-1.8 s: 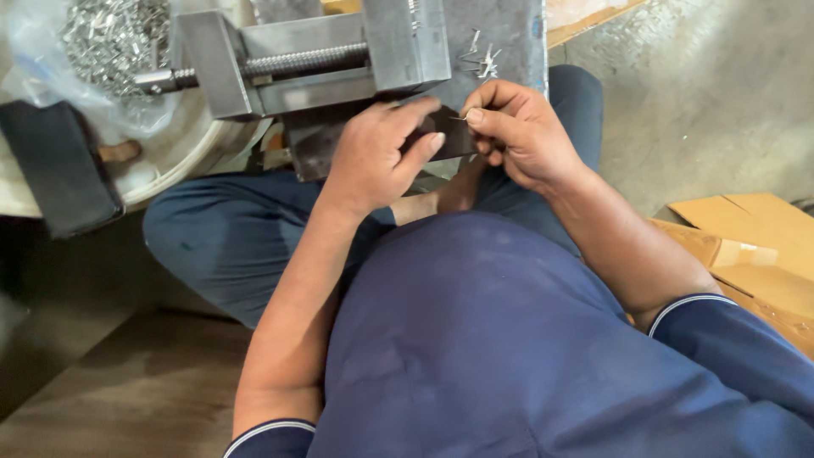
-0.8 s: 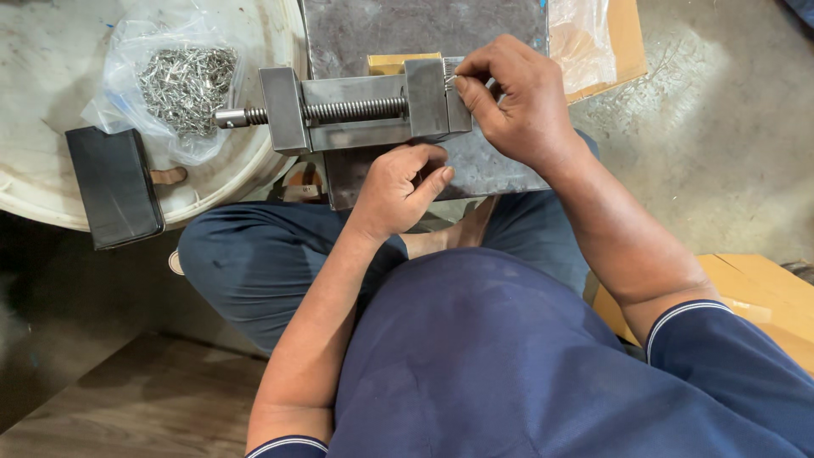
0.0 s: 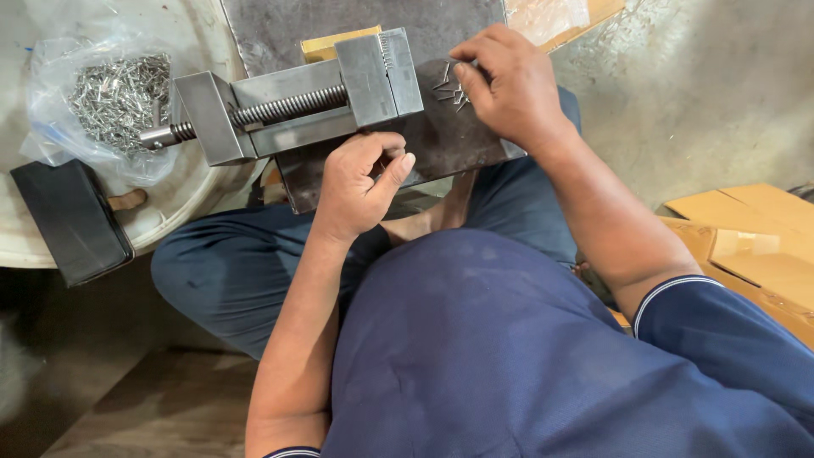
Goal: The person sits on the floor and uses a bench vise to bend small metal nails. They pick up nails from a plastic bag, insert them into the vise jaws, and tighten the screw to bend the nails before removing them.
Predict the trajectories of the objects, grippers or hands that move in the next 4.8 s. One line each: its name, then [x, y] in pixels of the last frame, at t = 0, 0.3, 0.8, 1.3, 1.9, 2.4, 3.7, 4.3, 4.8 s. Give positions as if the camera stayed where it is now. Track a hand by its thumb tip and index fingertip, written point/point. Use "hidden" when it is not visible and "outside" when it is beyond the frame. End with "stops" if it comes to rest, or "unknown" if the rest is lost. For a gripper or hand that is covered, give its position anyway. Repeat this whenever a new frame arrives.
small metal nail: hidden hidden [437, 128] [433, 129] [418, 143] [418, 134] [393, 53] [392, 55] hidden
right hand: [461, 68]/[462, 58] [450, 106]/[447, 84] [470, 125]/[468, 105] [444, 130]/[445, 122] [429, 143]/[429, 147] [431, 132]/[432, 130] [407, 51]/[413, 42] [405, 51]/[407, 46] [443, 52]/[439, 41]

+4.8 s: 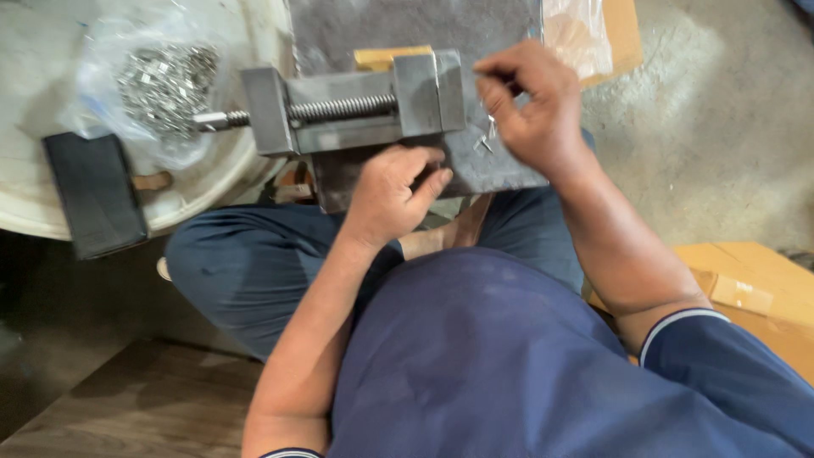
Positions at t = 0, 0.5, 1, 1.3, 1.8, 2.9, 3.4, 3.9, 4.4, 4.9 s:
small metal nail: hidden [488, 134] [461, 158] [443, 164] [454, 101] hidden hidden hidden hidden hidden
small metal nail: hidden hidden hidden hidden hidden [489, 133] [480, 143] [457, 151] [432, 159] [447, 163]
right hand: [486, 81]/[484, 70] [493, 143]/[499, 135] [466, 149]/[475, 145] [452, 164]/[457, 160] [467, 104]/[473, 101] [504, 129]/[505, 120] [481, 150]/[480, 136] [477, 150]/[477, 140] [438, 163]/[435, 157] [457, 166]/[457, 158]

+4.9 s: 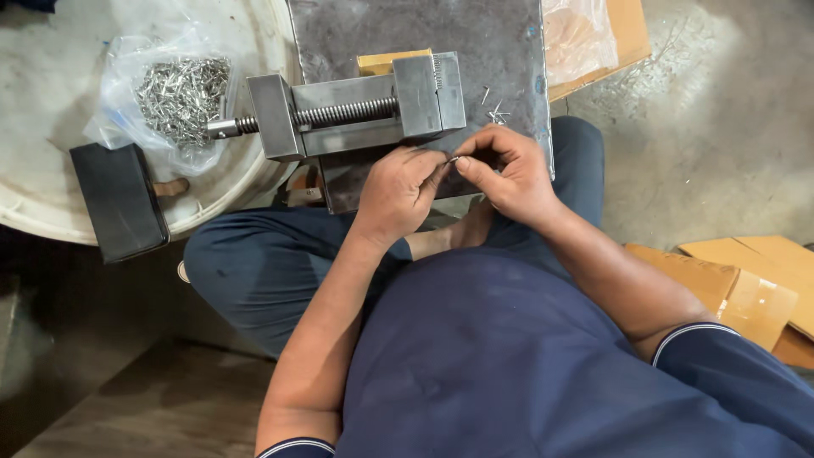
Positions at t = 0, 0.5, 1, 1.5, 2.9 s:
small metal nail: [452, 159] [448, 78] [443, 71] [443, 70] hidden
right hand: [461, 162]/[462, 155] [461, 79]/[467, 72] [451, 70]/[457, 65] [451, 69]/[456, 63] [498, 142]/[501, 134]

